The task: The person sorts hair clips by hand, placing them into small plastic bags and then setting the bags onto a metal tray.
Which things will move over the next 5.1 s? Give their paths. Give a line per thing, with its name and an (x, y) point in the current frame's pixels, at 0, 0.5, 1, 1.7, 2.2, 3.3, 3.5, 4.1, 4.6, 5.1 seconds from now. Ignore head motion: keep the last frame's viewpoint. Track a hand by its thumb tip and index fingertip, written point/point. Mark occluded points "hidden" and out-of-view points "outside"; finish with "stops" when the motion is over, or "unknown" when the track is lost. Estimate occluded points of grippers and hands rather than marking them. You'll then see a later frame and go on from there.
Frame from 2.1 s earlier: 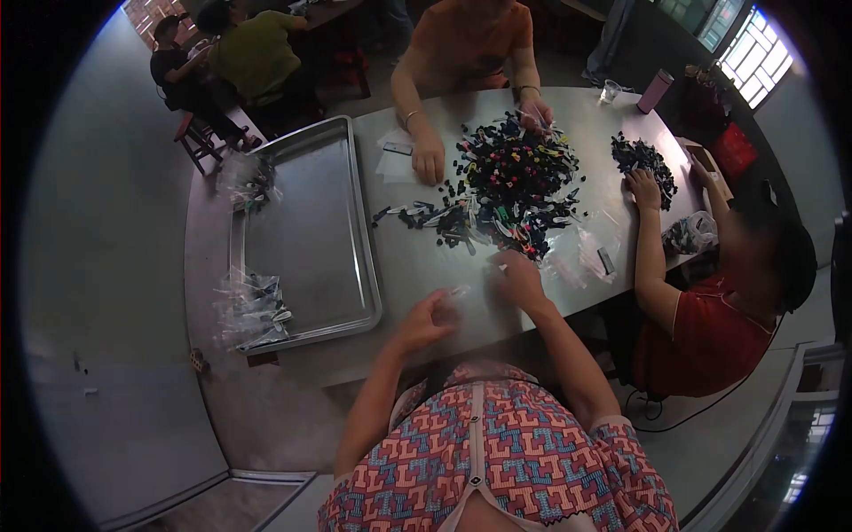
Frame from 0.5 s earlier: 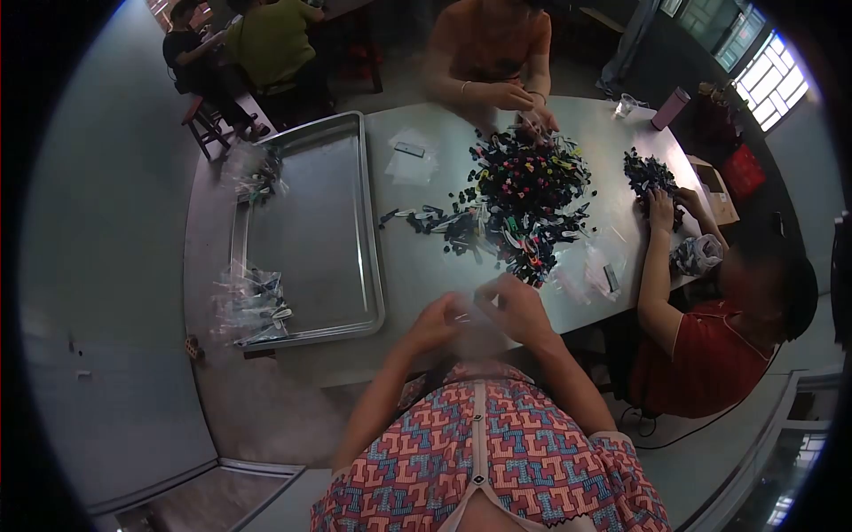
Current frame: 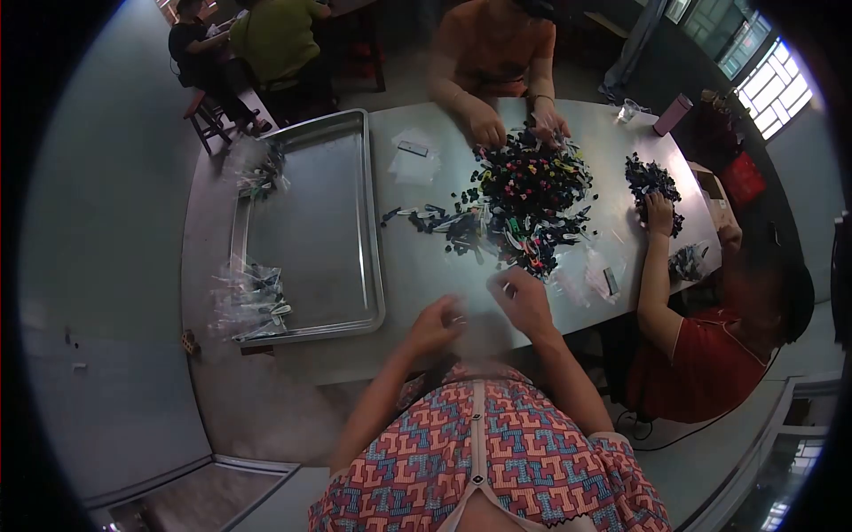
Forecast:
small clear plastic bag: (455, 319) (447, 320) (457, 316) (439, 318) (454, 312) (450, 319) (440, 316) (425, 315) (422, 312) (417, 307)
small hair clip: hidden hidden hidden hidden hidden hidden hidden hidden (474, 246) (451, 255)
left hand: (465, 329)/(465, 300) (457, 327)/(452, 300) (462, 325)/(461, 299) (450, 326)/(447, 299) (465, 324)/(464, 298) (457, 329)/(455, 301) (450, 324)/(446, 301) (435, 323)/(431, 302) (430, 324)/(429, 299) (426, 319)/(425, 292)
right hand: (489, 287)/(494, 283) (489, 281)/(490, 275) (475, 297)/(477, 289) (490, 264)/(494, 258) (490, 305)/(491, 297) (460, 315)/(459, 305) (475, 284)/(476, 275) (483, 263)/(489, 262) (468, 253)/(474, 249) (455, 268)/(456, 260)

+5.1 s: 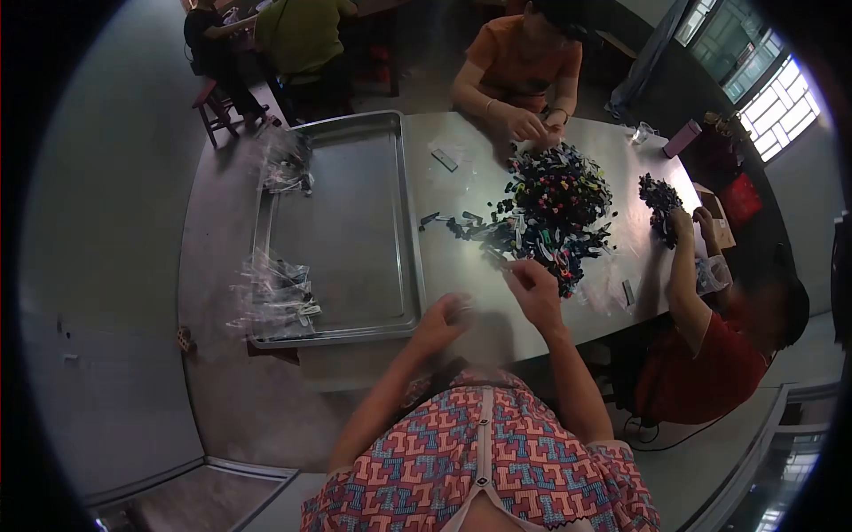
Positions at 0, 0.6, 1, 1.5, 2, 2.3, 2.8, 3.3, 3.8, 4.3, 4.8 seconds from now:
small clear plastic bag: (461, 311) (470, 307) (464, 308) (459, 310) (313, 271) (293, 270) (270, 224) (261, 234) (269, 240) stops
left hand: (470, 324)/(468, 297) (472, 316)/(471, 294) (468, 318)/(462, 293) (455, 313)/(449, 302) (320, 272)/(314, 272) (298, 268)/(291, 270) (276, 230)/(269, 232) (253, 238)/(246, 230) (277, 246)/(270, 239) (419, 282)/(413, 267) (426, 297)/(418, 282)
right hand: (508, 275)/(509, 267) (493, 302)/(490, 278) (476, 310)/(477, 303) (468, 303)/(470, 298) (494, 301)/(492, 299) (493, 302)/(492, 301) (493, 302)/(493, 302) (492, 301)/(493, 300) (493, 304)/(495, 301) (551, 233)/(554, 225) (547, 205)/(565, 191)

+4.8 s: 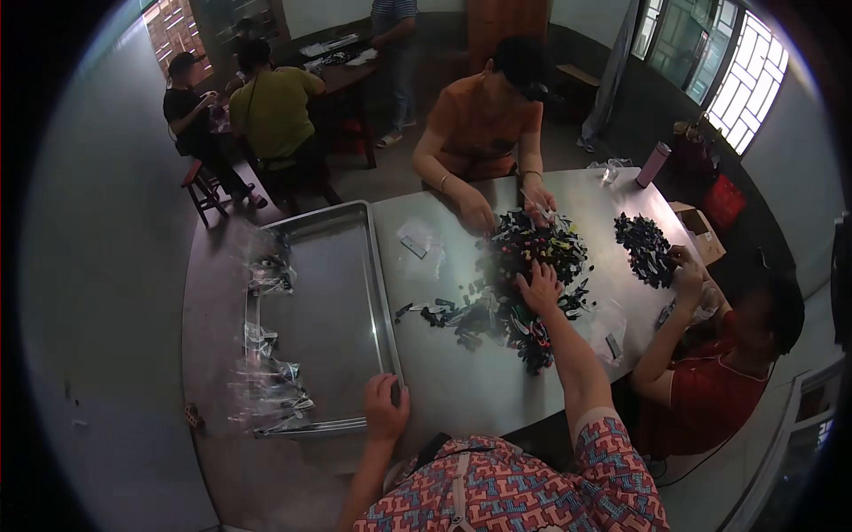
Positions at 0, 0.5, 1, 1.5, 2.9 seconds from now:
pile of black and colorful hair clips: (531, 277) (507, 297) stops
right hand: (518, 277)/(535, 259) (482, 328)/(489, 304) (548, 287)/(555, 275) (573, 251)/(577, 241) (525, 324)/(521, 318)

